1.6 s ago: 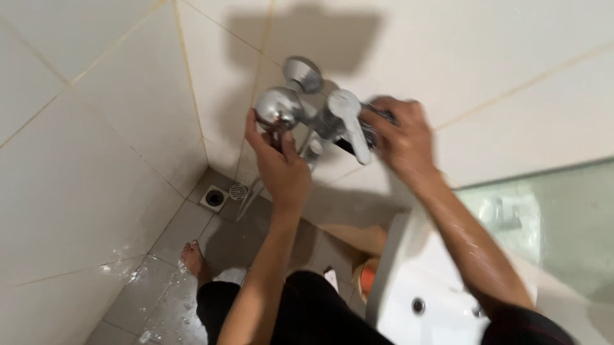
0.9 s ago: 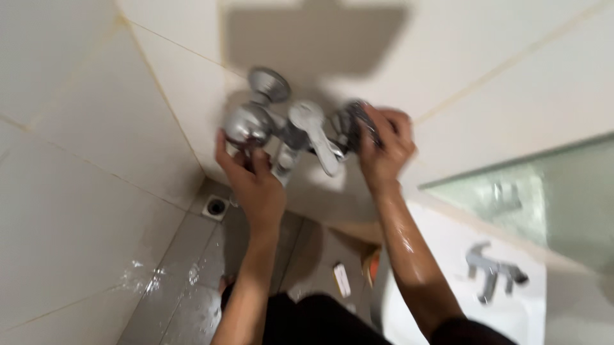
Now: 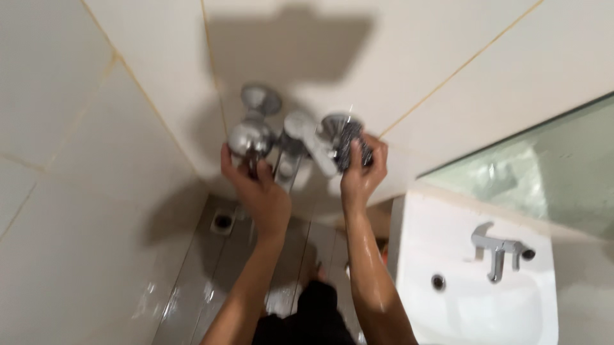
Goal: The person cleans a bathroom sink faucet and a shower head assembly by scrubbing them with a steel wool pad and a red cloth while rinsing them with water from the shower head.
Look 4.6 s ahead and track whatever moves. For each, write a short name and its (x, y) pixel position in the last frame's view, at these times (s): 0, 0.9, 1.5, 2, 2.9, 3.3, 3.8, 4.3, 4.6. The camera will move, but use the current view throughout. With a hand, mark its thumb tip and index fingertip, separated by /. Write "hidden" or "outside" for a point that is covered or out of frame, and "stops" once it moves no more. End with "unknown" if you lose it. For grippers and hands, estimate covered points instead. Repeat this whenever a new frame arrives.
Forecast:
chrome handheld shower head: (250, 142) (354, 227) (382, 192) (379, 180) (381, 207) (379, 214) (363, 206) (374, 179) (374, 177)
steel wool pad: (353, 150) (340, 226) (331, 274) (325, 265) (329, 282) (313, 275) (315, 164) (308, 170) (310, 169)
left hand: (260, 157)/(223, 139) (352, 260)/(322, 221) (285, 180)/(274, 155) (259, 174)/(229, 159) (322, 263)/(318, 240) (331, 289)/(307, 243) (310, 163)/(298, 151) (308, 169)/(297, 161) (304, 164)/(298, 159)
right hand: (357, 137)/(360, 133) (353, 237)/(349, 228) (335, 239)/(345, 241) (328, 228)/(339, 226) (329, 248)/(342, 246) (326, 246)/(337, 240) (355, 250)/(362, 247) (365, 221)/(370, 228) (364, 221)/(371, 224)

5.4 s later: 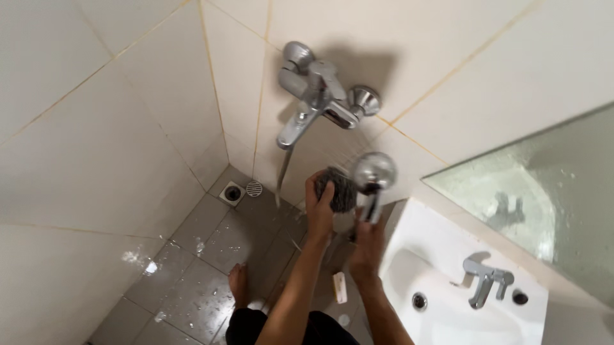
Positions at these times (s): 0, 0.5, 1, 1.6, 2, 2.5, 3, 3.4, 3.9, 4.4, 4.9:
chrome handheld shower head: (373, 176) (350, 179) (310, 152) (330, 171) (350, 185) (351, 177) (343, 172) (329, 169) (346, 185) (372, 192) (375, 183)
steel wool pad: (336, 190) (349, 209) (350, 212) (374, 101) (388, 122) (388, 125) (387, 155) (382, 153) (400, 156) (394, 105) (385, 95)
left hand: (328, 185)/(326, 177) (343, 220)/(340, 193) (294, 176)/(291, 180) (307, 188)/(309, 184) (322, 204)/(321, 197) (323, 195)/(323, 191) (317, 188)/(316, 184) (307, 187)/(310, 183) (323, 202)/(322, 199) (346, 213)/(342, 209) (349, 210)/(346, 207)
right hand: (364, 224)/(360, 213) (318, 218)/(327, 205) (339, 205)/(355, 212) (373, 109)/(385, 93) (383, 128)/(398, 111) (383, 130)/(386, 114) (381, 142)/(389, 138) (380, 141)/(392, 146) (390, 153)/(400, 156) (392, 131)/(385, 112) (381, 119)/(377, 106)

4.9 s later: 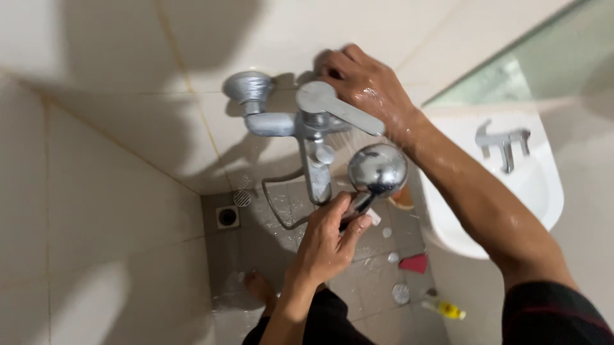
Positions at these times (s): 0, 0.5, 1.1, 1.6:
chrome handheld shower head: (376, 172) (368, 192) (341, 206) (310, 198)
steel wool pad: (329, 69) (334, 105) (320, 120) (309, 131)
left hand: (369, 219)/(362, 211) (360, 231)/(351, 223) (335, 242)/(326, 236) (301, 236)/(298, 227)
right hand: (339, 96)/(328, 87) (329, 117)/(342, 80) (305, 98)/(319, 90) (320, 101)/(311, 97)

